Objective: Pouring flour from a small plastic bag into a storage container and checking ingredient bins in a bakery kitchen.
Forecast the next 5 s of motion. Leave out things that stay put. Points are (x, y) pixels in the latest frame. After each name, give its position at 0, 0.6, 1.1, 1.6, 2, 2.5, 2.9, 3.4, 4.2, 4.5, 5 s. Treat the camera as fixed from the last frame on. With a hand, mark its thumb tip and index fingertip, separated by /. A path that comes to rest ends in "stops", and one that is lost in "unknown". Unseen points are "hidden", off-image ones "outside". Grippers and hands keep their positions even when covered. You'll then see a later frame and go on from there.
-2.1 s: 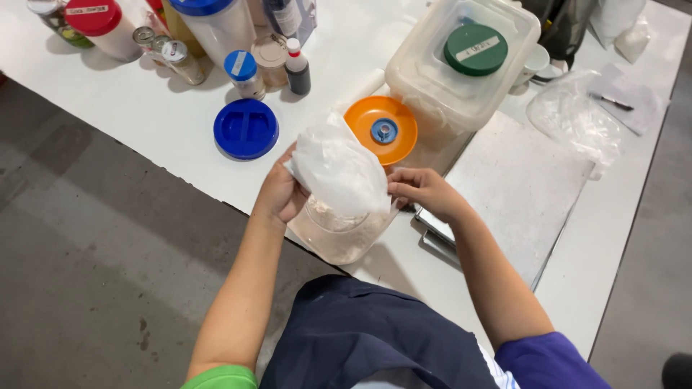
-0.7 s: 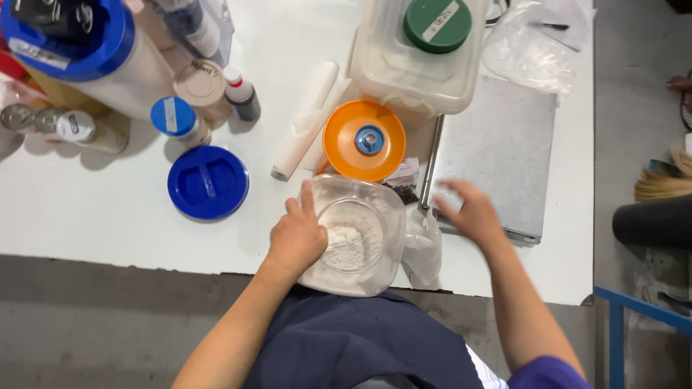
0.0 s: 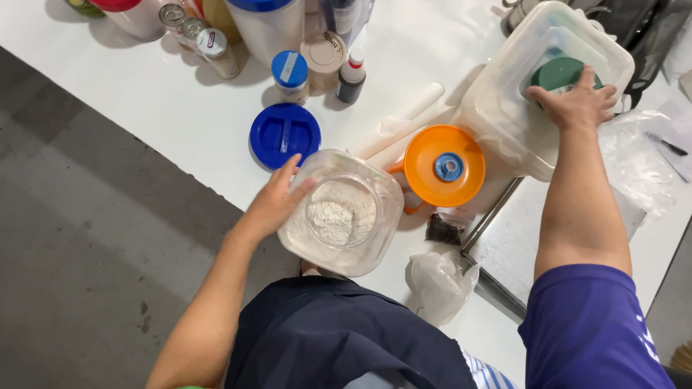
small translucent plastic bag: (441, 283) (441, 283) (441, 283) (441, 283) (441, 283) (441, 283) (441, 283) (441, 283) (436, 283) (437, 273) (497, 197)
clear square bread flour jar: (341, 213) (320, 216) (326, 215) (327, 216) (329, 218) (329, 227) (341, 227) (302, 179) (242, 142) stops
green labeled screw lid: (564, 82) (313, 215) (315, 213) (316, 216) (319, 217) (318, 225) (342, 226) (301, 174) (223, 121) stops
plain blue round lid: (284, 136) (284, 136) (284, 136) (284, 136) (284, 136) (284, 136) (275, 133) (221, 112) (177, 111) stops
left hand: (313, 180)/(297, 153) (276, 187)/(277, 176) (276, 188)/(279, 175) (278, 189)/(282, 176) (278, 190)/(281, 174) (279, 188)/(288, 178) (288, 177)/(285, 150) (230, 144)/(226, 128) (263, 216)/(259, 212) (325, 235)/(326, 227) (355, 281)/(353, 271)
right hand: (527, 96)/(591, 65) (334, 259)/(283, 203) (322, 260)/(287, 190) (333, 261)/(282, 199) (359, 252)/(280, 233) (340, 271)/(278, 216) (355, 282)/(393, 210) (320, 227)/(361, 160) (430, 297)/(461, 281) (450, 281)/(453, 266) (515, 203)/(521, 188)

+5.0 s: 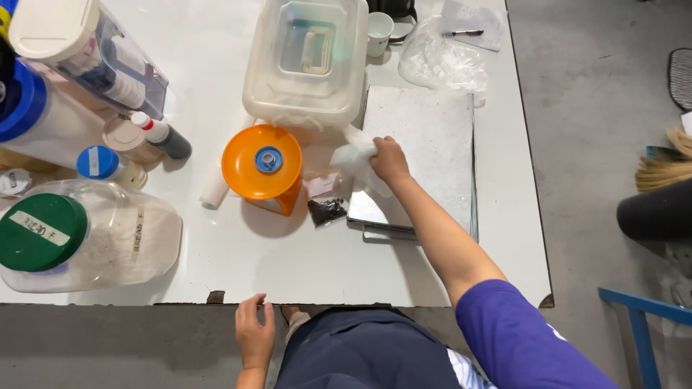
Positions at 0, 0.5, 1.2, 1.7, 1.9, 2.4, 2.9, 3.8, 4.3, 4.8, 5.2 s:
small translucent plastic bag: (358, 160) (361, 179) stops
tall clear container with cream lid: (92, 56) (92, 56) (92, 56) (92, 56) (92, 56) (92, 56) (92, 56) (43, 42) (67, 16) outside outside
black and yellow box: (11, 74) (11, 74) (11, 74) (11, 74) (11, 74) (11, 74) (11, 74) (10, 67) outside stops
round all-purpose flour container: hidden hidden hidden hidden hidden hidden hidden outside outside outside (27, 55)
blue lid with all-purpose label: hidden hidden hidden hidden hidden (8, 38) (8, 38) (8, 38) (8, 38) (8, 38) (36, 25)
left hand: (268, 303)/(263, 296) (265, 325)/(259, 317) outside outside outside outside outside outside outside outside outside
right hand: (374, 157)/(373, 142) (407, 221)/(405, 207) (331, 296)/(324, 291) (283, 289)/(276, 287) (269, 292)/(262, 291) (191, 304)/(184, 304) (148, 275)/(135, 272) (46, 103)/(7, 75) (71, 55)/(36, 28) (23, 37)/(22, 24) (56, 30)/(81, 51)

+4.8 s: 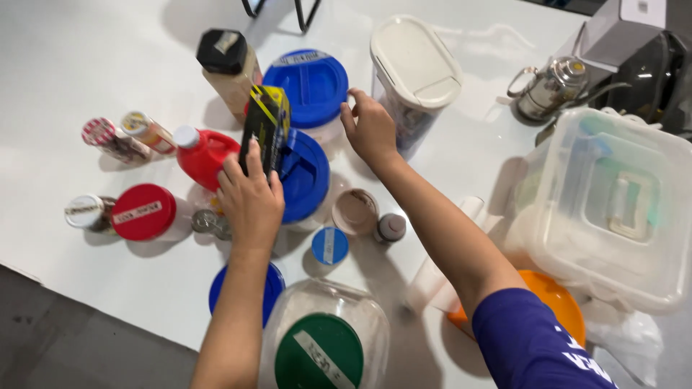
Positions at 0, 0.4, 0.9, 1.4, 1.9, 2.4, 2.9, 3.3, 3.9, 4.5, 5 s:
black and yellow box: (265, 132) (265, 131) (276, 134) (267, 132) (267, 161) stops
round all-purpose flour container: (317, 121) (320, 115) (364, 146) (443, 140) outside outside outside outside outside outside outside
blue lid with all-purpose label: (306, 88) (323, 80) (372, 127) (559, 134) outside outside outside outside outside outside outside
left hand: (274, 177)/(251, 144) (273, 178)/(247, 145) (276, 182)/(253, 147) (282, 177)/(239, 145) outside outside outside outside outside outside outside
right hand: (344, 108)/(346, 94) (345, 92)/(346, 110) (392, 148)/(391, 151) (569, 186)/(540, 167) outside outside outside outside outside outside outside

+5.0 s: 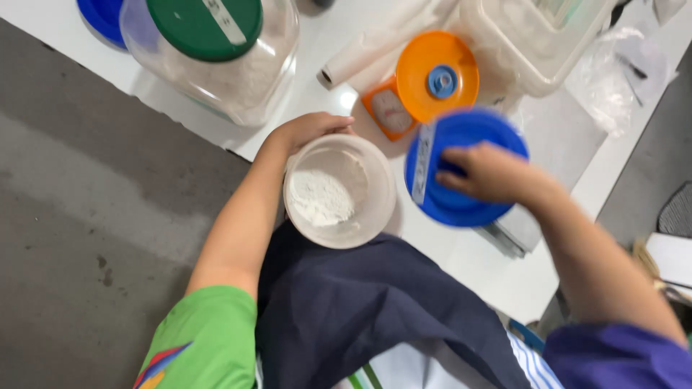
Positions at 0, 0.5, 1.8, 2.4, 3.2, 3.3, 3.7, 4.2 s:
round all-purpose flour container: (339, 190) (340, 189) (310, 135) (294, 142) (362, 153) stops
blue lid with all-purpose label: (466, 168) (404, 192) (337, 231) (372, 213) (440, 223) stops
left hand: (353, 123)/(353, 145) (304, 199)/(287, 156) (278, 173)/(253, 144) (277, 168)/(248, 131) (316, 229)/(316, 221) (330, 243)/(330, 236) (367, 269)/(366, 261) (498, 250)/(473, 235)
right hand: (442, 181)/(446, 171) (401, 195)/(400, 182) (353, 93)/(340, 97) (371, 195)/(368, 189) (459, 264)/(456, 257) (463, 280)/(460, 274) (472, 312)/(469, 304) (577, 317)/(573, 312)

